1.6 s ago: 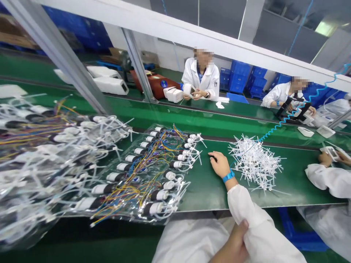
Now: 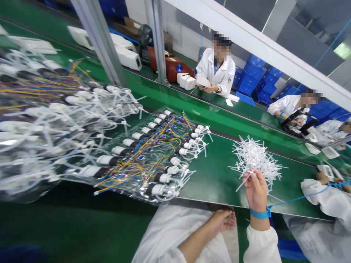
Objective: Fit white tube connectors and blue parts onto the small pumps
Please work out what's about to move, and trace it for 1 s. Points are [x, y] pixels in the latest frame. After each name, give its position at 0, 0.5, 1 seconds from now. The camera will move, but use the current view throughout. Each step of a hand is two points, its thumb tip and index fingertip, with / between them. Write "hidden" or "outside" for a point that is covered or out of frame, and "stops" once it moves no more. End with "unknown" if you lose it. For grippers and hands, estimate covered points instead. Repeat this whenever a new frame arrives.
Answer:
white cross-shaped tube connector: [250, 174] [238, 177] [227, 181]
left hand: [236, 209]/[235, 215] outside [123, 149]/[125, 145]

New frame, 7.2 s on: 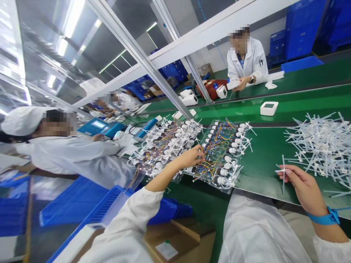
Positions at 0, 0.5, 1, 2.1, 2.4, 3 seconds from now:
left hand: [202, 160]/[203, 161] [203, 151]/[204, 152] [201, 149]/[201, 149] [201, 138]/[202, 140] [195, 133]/[196, 134] [195, 130]/[196, 130]

